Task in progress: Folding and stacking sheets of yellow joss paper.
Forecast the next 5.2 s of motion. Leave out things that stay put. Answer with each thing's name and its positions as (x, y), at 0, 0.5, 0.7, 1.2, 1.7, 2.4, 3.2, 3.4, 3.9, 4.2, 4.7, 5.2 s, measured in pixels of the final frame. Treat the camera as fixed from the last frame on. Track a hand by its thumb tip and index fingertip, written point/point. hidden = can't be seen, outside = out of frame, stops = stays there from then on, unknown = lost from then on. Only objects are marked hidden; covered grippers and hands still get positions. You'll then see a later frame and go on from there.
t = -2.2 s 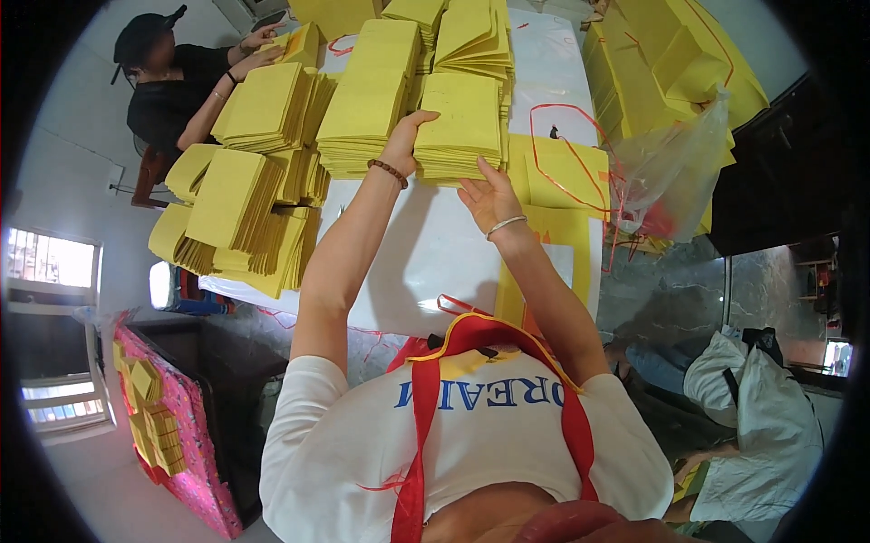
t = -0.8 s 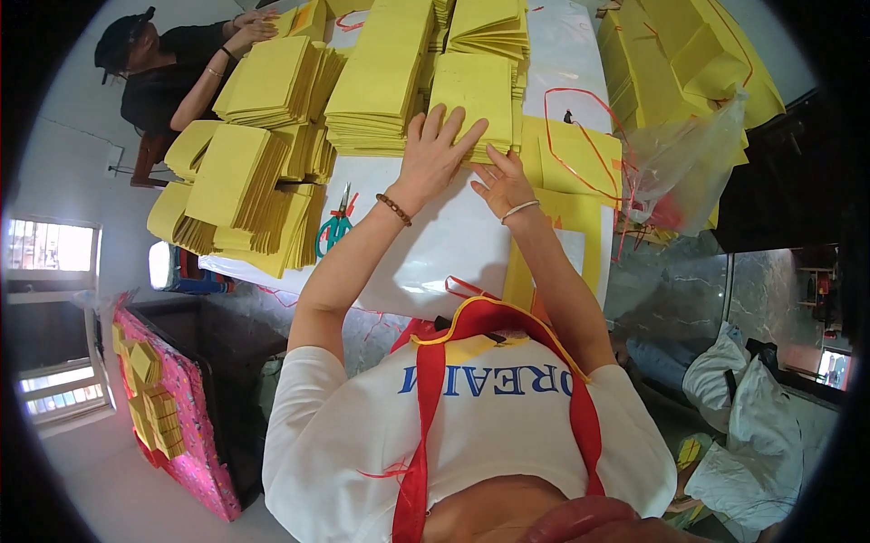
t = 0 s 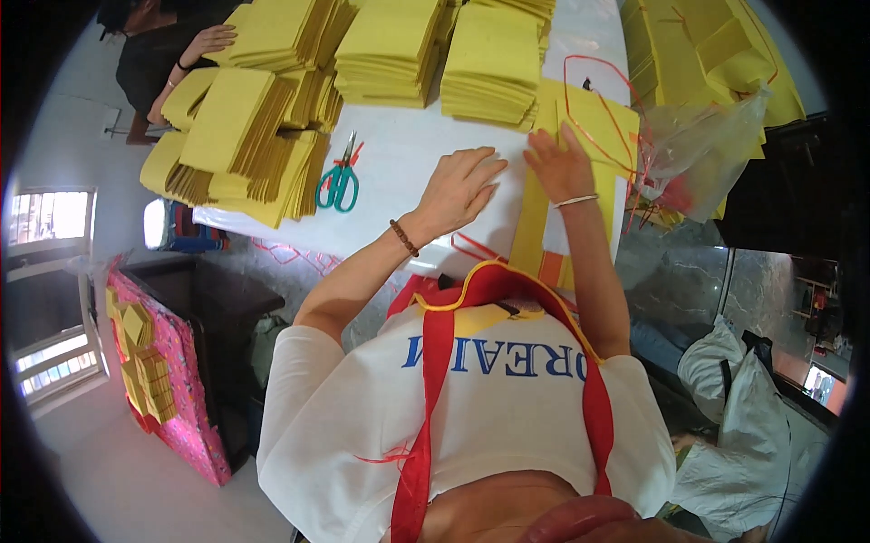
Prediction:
green-handled scissors: (340, 178) (340, 178) (336, 176) (324, 188) (335, 201) stops
left hand: (490, 187)/(503, 165) (448, 214)/(455, 200) (360, 173)/(356, 155) (345, 190)/(337, 172) (528, 225)/(516, 194) (524, 282)/(540, 264) (533, 265)/(530, 261) (531, 260)/(530, 256) (527, 246)/(523, 245) stops
right hand: (564, 128)/(556, 122) (652, 211)/(646, 199) (651, 222)/(646, 213) (643, 222)/(637, 212) (596, 234)/(599, 219) (592, 235)/(611, 217) (615, 241)/(584, 233) (615, 239)/(583, 233) (615, 236)/(584, 228) (598, 250)/(586, 228) (579, 257)/(579, 228) unknown

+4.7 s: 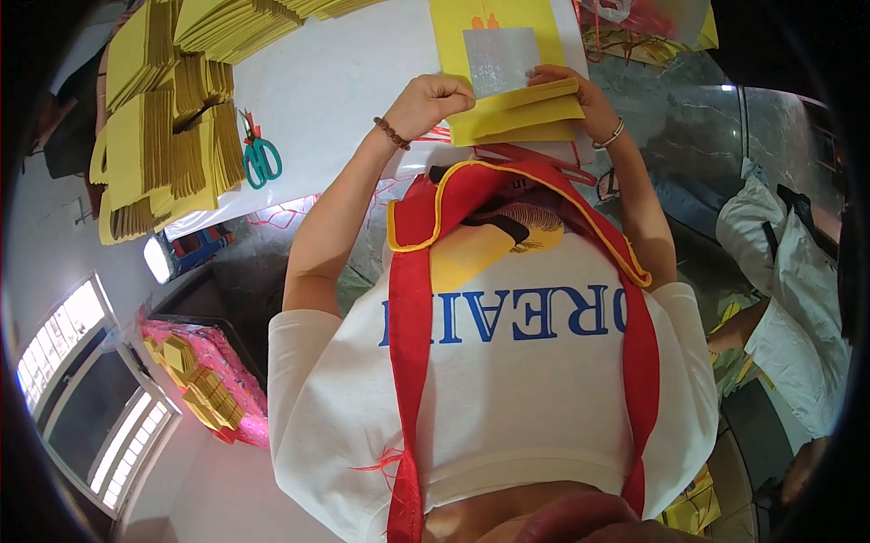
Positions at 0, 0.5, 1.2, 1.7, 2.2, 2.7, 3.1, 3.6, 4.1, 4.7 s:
yellow joss paper sheets with silver foil: (506, 75) (508, 77) (506, 74) (504, 74) (512, 74) (507, 82) (514, 100) (511, 80) stops
left hand: (468, 103)/(469, 108) (469, 104)/(471, 106) (496, 130)/(509, 108) (489, 145)/(507, 114) (484, 102)/(484, 92) (466, 100)/(482, 81) (474, 124)/(490, 106) (471, 80)/(467, 69) (466, 75)/(441, 59) (531, 104)/(533, 55)

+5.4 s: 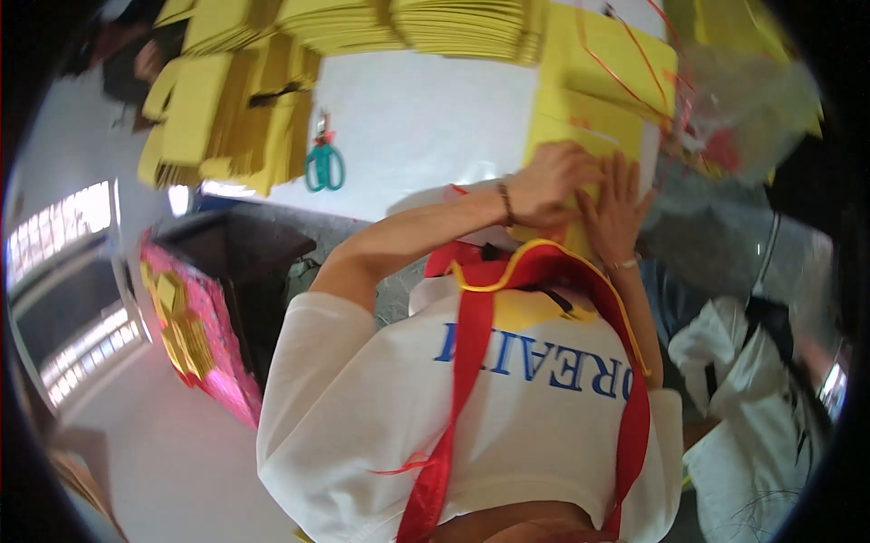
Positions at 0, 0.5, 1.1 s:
yellow joss paper sheets with silver foil: (578, 190) (575, 171) (452, 138)
left hand: (571, 214)/(600, 175) (590, 198)/(590, 175) (447, 160)/(453, 127)
right hand: (578, 192)/(607, 158) (615, 193)/(626, 153) (643, 165)/(648, 143)

